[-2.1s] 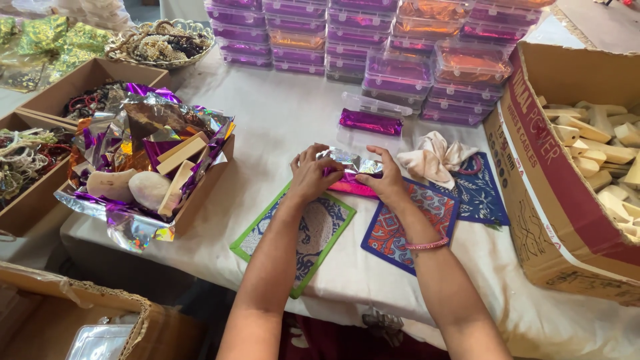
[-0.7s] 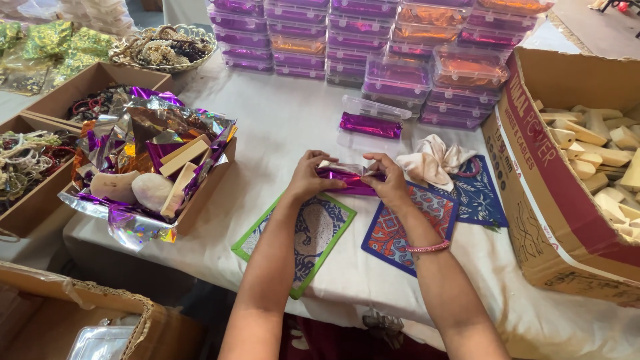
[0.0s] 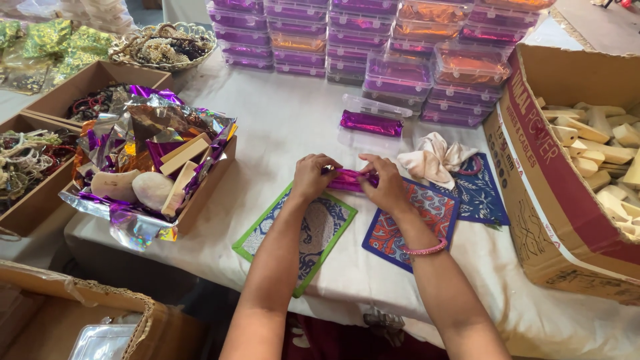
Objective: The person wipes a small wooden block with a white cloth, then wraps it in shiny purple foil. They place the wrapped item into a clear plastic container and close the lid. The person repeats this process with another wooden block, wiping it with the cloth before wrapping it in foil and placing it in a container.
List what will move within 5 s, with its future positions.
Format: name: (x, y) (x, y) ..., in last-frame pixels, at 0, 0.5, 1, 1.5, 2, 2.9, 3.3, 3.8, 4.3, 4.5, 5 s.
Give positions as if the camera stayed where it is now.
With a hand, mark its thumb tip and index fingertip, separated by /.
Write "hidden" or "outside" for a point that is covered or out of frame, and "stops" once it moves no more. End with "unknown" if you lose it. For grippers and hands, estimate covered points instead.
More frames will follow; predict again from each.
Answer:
purple foil-wrapped block: (346, 180) (344, 176) (345, 172) (348, 173) (350, 174) (368, 126) (372, 135) (361, 135) hidden hidden hidden
clear plastic container with hinged lid: (371, 123) (371, 123) (371, 123) (371, 123) (371, 123) (371, 123) (371, 123) (364, 122) (360, 129) (366, 76) (405, 51)
left hand: (338, 173)/(340, 167) (336, 170)/(336, 167) (341, 183)/(342, 169) (342, 176)/(339, 166) (341, 176)/(345, 170) (350, 176)/(346, 163) stops
right hand: (358, 179)/(360, 155) (352, 187)/(352, 170) (357, 183)/(354, 166) (355, 184)/(352, 165) (361, 184)/(356, 168) (374, 130)/(370, 119) (374, 132)/(369, 126) (371, 110)/(380, 101) (382, 135)/(369, 128) (394, 92)/(378, 88) (413, 65)/(409, 52)

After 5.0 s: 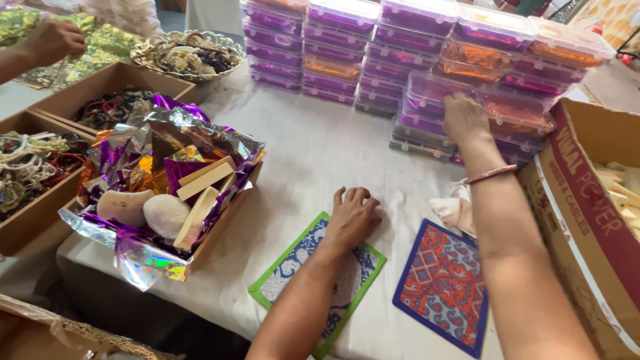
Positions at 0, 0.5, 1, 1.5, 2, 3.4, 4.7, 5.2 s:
white cloth: (455, 210) (455, 210) (455, 210) (455, 210) (455, 210) (451, 197) (417, 195) (418, 206)
small wooden block: hidden hidden hidden hidden hidden (367, 230) (394, 229) (387, 235)
small wooden block: hidden hidden hidden hidden hidden (378, 212) (379, 197) (379, 197)
left hand: (378, 220)/(377, 203) (346, 219)/(345, 206) (348, 221)/(344, 205) (368, 214)/(365, 198) (374, 215)/(370, 201) (379, 208)/(359, 189) (397, 204)/(399, 199) (401, 212)/(406, 209)
right hand: (450, 112)/(446, 99) outside (637, 207)/(627, 176) (635, 242)/(639, 242) (632, 251)/outside (411, 204)/(429, 189) (418, 200)/(419, 193) (420, 206)/(421, 194)

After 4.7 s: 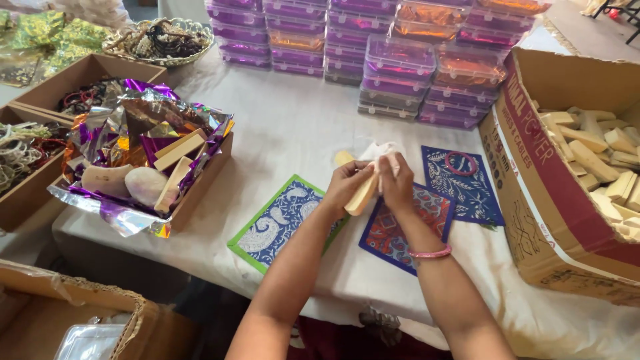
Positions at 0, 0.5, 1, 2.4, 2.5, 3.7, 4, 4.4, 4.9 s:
white cloth: (380, 156) (382, 166) (363, 148) (393, 175) (390, 174) (349, 177) (367, 176) (373, 173) (364, 174)
small wooden block: (363, 191) (357, 197) (353, 198) (359, 176) (352, 170) (328, 159) (326, 164) (324, 172) (324, 172)
small wooden block: (344, 160) (344, 160) (344, 160) (344, 160) (344, 160) (341, 161) (351, 151) (368, 166) (364, 159)
left hand: (363, 167)/(366, 163) (366, 174)/(372, 171) (357, 170)/(363, 161) (362, 162)/(370, 164) (355, 158)/(362, 156) (339, 161)/(322, 150) (342, 159)/(329, 143) (362, 167)/(365, 152) (349, 162)/(356, 162)
right hand: (378, 158)/(380, 153) (379, 163)/(381, 153) (355, 173)/(361, 161) (401, 159)/(409, 153) (389, 167)/(400, 155) (348, 190)/(351, 165) (357, 181)/(356, 160) (369, 174)/(372, 149) (360, 183)/(362, 157)

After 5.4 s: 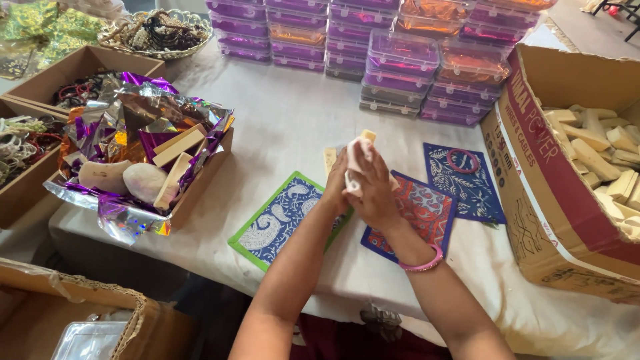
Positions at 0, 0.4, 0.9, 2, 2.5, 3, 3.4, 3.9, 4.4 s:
white cloth: (358, 165) (402, 172) (393, 173) (390, 174) (391, 159) (398, 153) (388, 158) (356, 167) (385, 185)
small wooden block: (366, 143) (379, 178) (371, 186) (366, 188) (366, 173) (370, 178) (366, 185) stops
left hand: (350, 150)/(361, 142) (381, 171)/(388, 168) (379, 168)/(386, 171) (376, 164)/(382, 172) (368, 159)/(374, 158) (371, 161)/(378, 159) (379, 167)/(378, 156) (359, 156)/(369, 152) (370, 164)/(368, 151)
right hand: (353, 178)/(359, 158) (409, 159)/(411, 144) (398, 159)/(403, 142) (391, 161)/(394, 146) (380, 167)/(382, 148) (380, 164)/(392, 143) (385, 167)/(388, 151) (350, 184)/(348, 159) (382, 158)/(382, 152)

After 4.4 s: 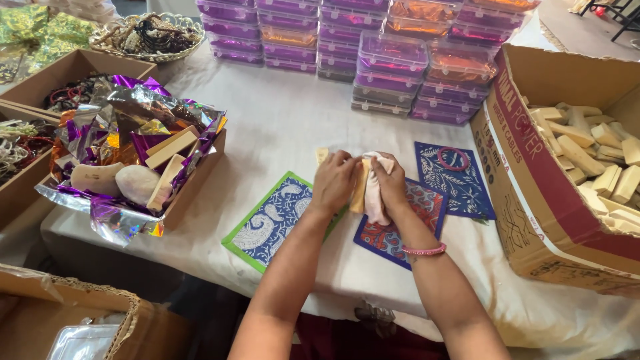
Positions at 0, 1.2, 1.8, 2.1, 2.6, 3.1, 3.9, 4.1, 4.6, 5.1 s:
white cloth: (376, 187) (386, 164) (345, 170) (346, 184) (371, 166) (362, 160) (381, 172) (381, 175) (373, 196) (364, 195)
small wooden block: (322, 159) (361, 181) (362, 159) (367, 167) (350, 181) (345, 177) (362, 179) (354, 167) (348, 167) (339, 169)
small wooden block: (359, 186) (347, 205) (347, 205) (347, 205) (347, 205) (347, 205) (347, 205) (347, 205) (347, 205) (349, 175)
left hand: (360, 167)/(358, 154) (362, 166)/(369, 156) (307, 148)/(342, 144) (318, 147)/(362, 158) (330, 147)/(360, 159) (339, 154)/(354, 153) (361, 165)/(372, 168) (350, 156)/(360, 153) (348, 159)/(349, 151) (330, 155)/(338, 157)
right hand: (372, 161)/(371, 155) (374, 170)/(381, 144) (342, 192)/(335, 173) (334, 196)/(342, 186) (362, 167)/(366, 152) (344, 186)/(352, 154) (376, 162)/(381, 144) (379, 163)/(382, 150) (369, 164)/(374, 154) (353, 173)/(356, 165)

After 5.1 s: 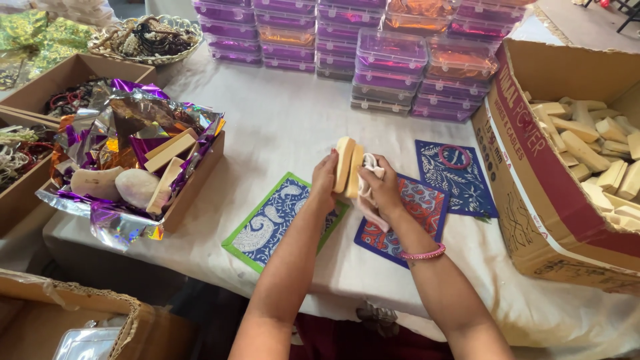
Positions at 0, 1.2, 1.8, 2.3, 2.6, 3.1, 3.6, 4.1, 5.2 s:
white cloth: (369, 191) (361, 193) (360, 197) (365, 157) (364, 160) (373, 147) (373, 155) stops
small wooden block: (343, 165) (330, 158) (337, 164) (339, 167) (337, 164) (353, 188) (355, 179) hidden hidden
small wooden block: (354, 171) (342, 161) (354, 157) (351, 180) (347, 175) (359, 196) (363, 182) hidden hidden
left hand: (334, 152)/(342, 153) (324, 146)/(331, 143) (329, 150)/(335, 145) (331, 152)/(346, 150) (329, 149)/(346, 148) (356, 165)/(361, 160) (360, 165)/(363, 147) (367, 179)/(365, 154) (368, 182)/(368, 158)
right hand: (358, 170)/(360, 161) (354, 169)/(360, 160) (348, 178)/(359, 157) (361, 183)/(351, 166) (353, 179)/(354, 161) (359, 169)/(362, 150) (368, 163)/(373, 142) (356, 169)/(361, 152) (365, 173)/(362, 152)

